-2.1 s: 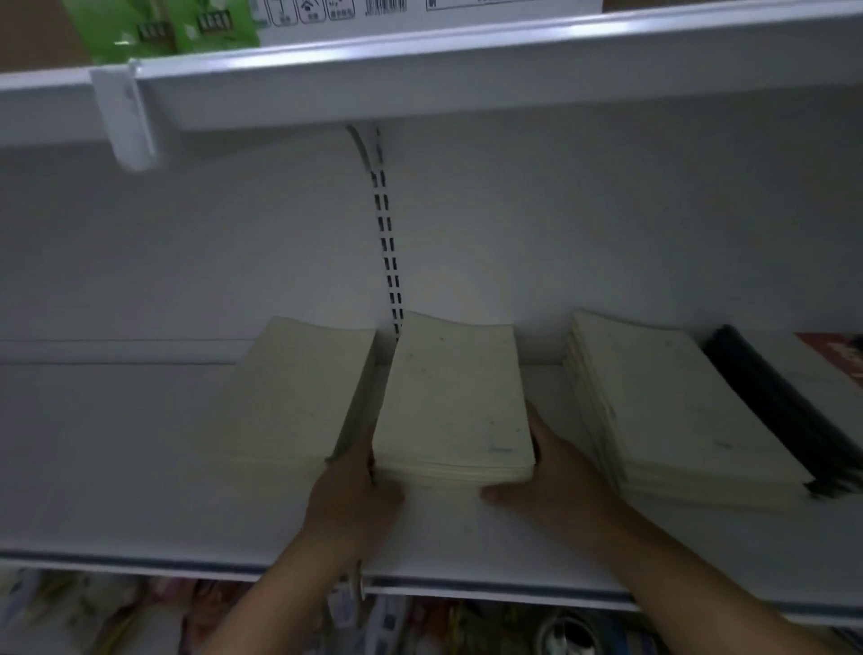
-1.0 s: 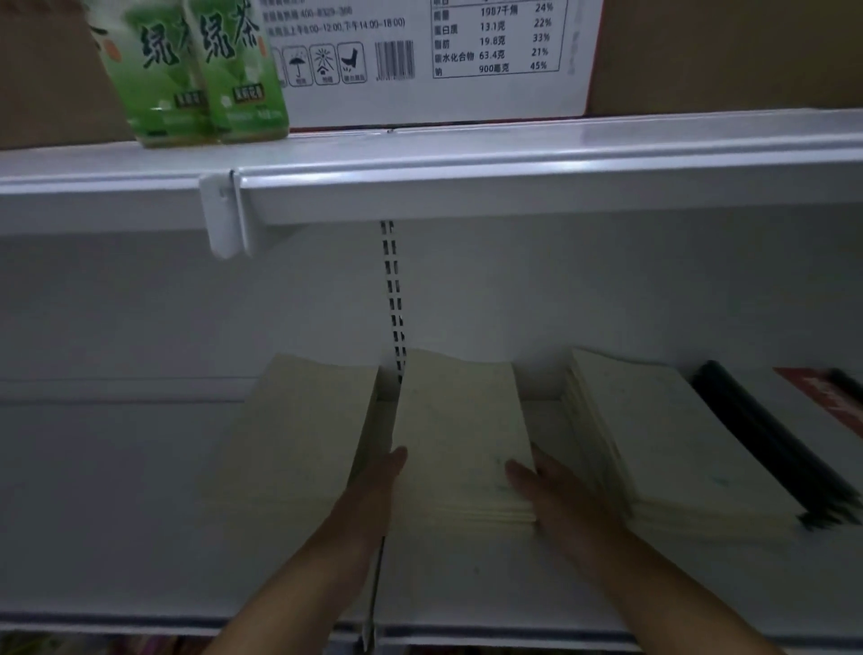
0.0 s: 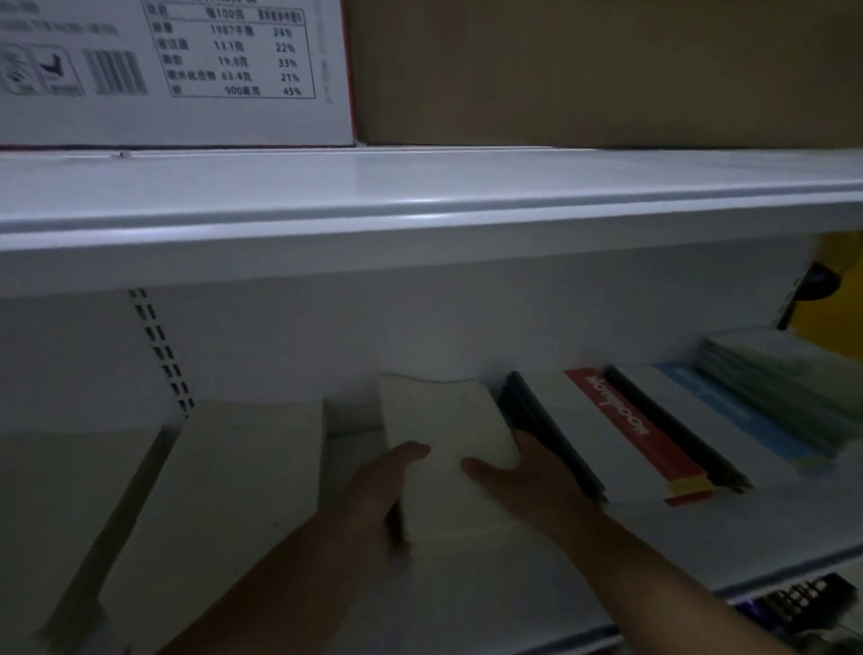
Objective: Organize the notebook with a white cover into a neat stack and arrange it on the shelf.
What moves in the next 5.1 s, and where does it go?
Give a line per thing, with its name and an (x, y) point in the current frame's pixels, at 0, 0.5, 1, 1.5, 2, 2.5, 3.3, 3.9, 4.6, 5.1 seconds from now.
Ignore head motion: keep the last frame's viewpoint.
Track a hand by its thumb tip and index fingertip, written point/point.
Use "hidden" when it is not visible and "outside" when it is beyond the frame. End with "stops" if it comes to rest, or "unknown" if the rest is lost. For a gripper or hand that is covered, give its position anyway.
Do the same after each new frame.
stack of cream-white notebooks: (452, 456) (481, 457) (498, 482) (496, 480) (493, 469) (484, 466) (439, 464) (432, 467) (435, 466) (424, 471)
left hand: (439, 451)/(449, 470) (447, 468)/(450, 468) (455, 574)/(408, 474) (465, 527)/(394, 449) (441, 490)/(386, 420) (438, 471)/(397, 418) (432, 564)/(360, 485) (407, 550)/(352, 477) (436, 560)/(376, 473) (600, 533)/(586, 463)
right hand: (459, 458)/(485, 441) (464, 460)/(493, 426) (500, 478)/(497, 406) (527, 539)/(492, 432) (532, 473)/(516, 405) (523, 474)/(504, 424) (441, 410)/(451, 438) (475, 458)/(466, 439) (485, 468)/(465, 441) (596, 429)/(592, 385)

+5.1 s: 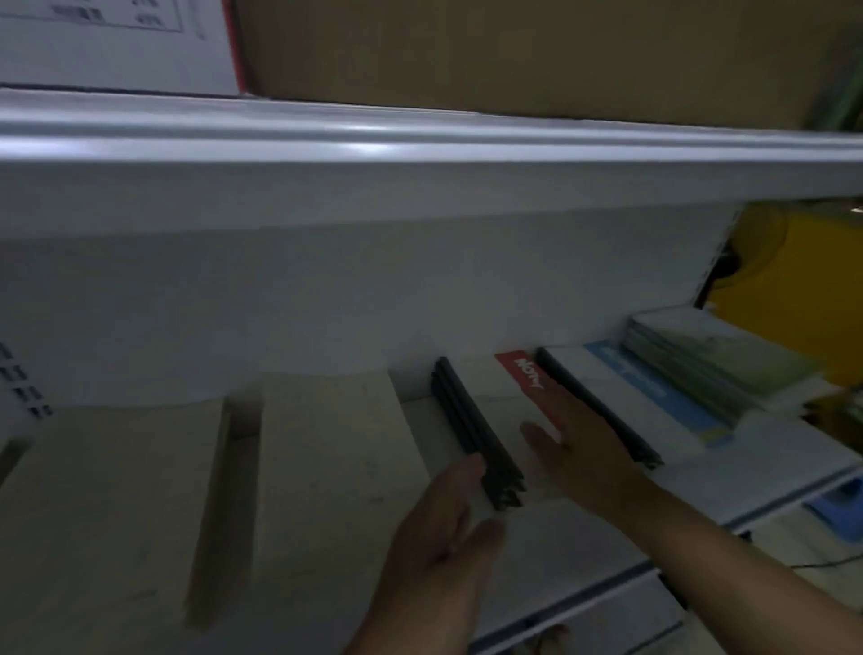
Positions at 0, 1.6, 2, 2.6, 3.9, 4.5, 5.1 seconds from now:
stack of white notebooks with red stripe: (506, 419) (594, 406) (600, 404) (609, 401) (505, 425) (503, 423) (500, 430)
stack of white notebooks with blue stripe: (634, 398) (634, 398) (634, 398) (634, 398) (634, 398) (634, 398) (724, 380)
left hand: (507, 537)/(498, 460) (631, 472)/(511, 408) unknown
right hand: (519, 417)/(517, 371) (641, 405)/(600, 386) unknown

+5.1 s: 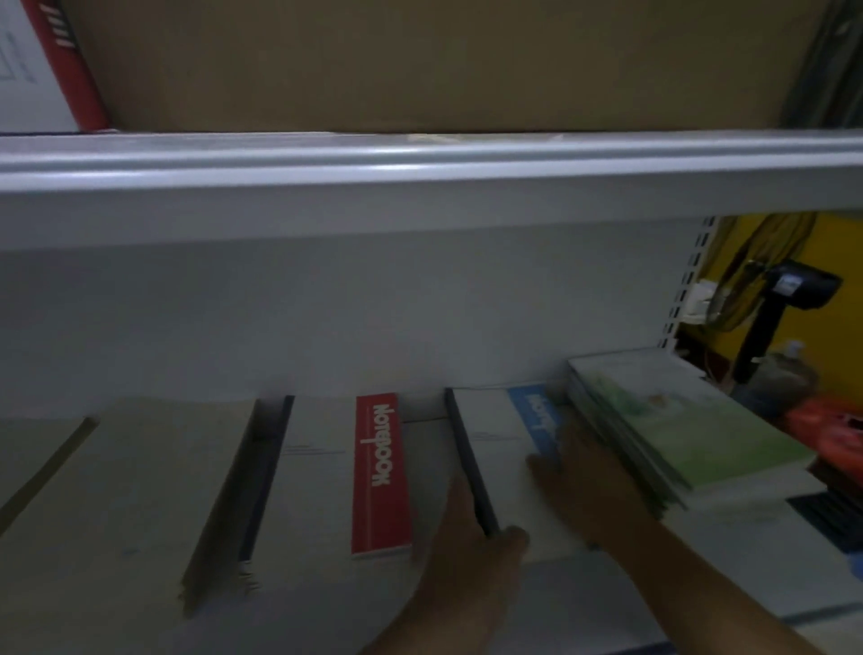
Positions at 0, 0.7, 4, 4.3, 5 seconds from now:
stack of white notebooks with blue stripe: (519, 466) (550, 466) (472, 461) stops
stack of notebooks with green landscape cover: (681, 429) (681, 429) (681, 429) (681, 429) (640, 430)
left hand: (521, 529)/(492, 456) (551, 487)/(518, 454) unknown
right hand: (529, 452)/(555, 428) (565, 421)/(573, 405) (582, 382)/(579, 372) (701, 370)/(711, 404) (700, 388)/(696, 416)

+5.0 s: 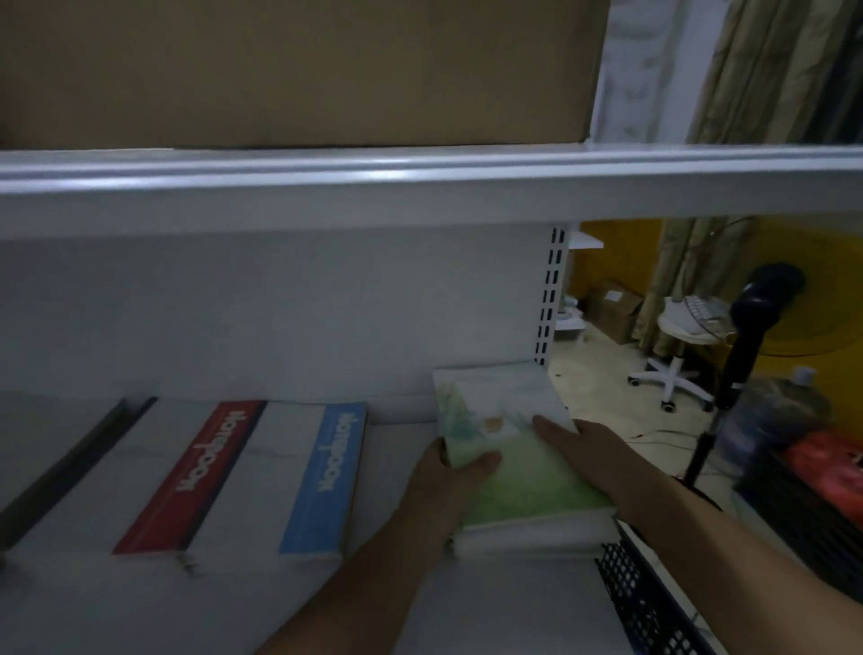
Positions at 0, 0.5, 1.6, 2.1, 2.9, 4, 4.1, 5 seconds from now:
stack of notebooks with green landscape cover: (519, 452) (552, 503) (508, 471) (507, 465) (483, 446) (462, 454) stops
left hand: (500, 459)/(495, 442) (537, 534)/(495, 442) (468, 469)/(432, 417) (479, 481)/(437, 407) (441, 407)/(434, 432) (415, 545)/(398, 466) (414, 546)/(403, 477) (403, 533)/(429, 495)
right hand: (529, 412)/(533, 442) (608, 527)/(586, 423) (602, 453)/(564, 395) (540, 451)/(539, 449) (510, 375)/(508, 431) (503, 555)/(491, 481) (504, 555)/(494, 479) (507, 552)/(497, 486)

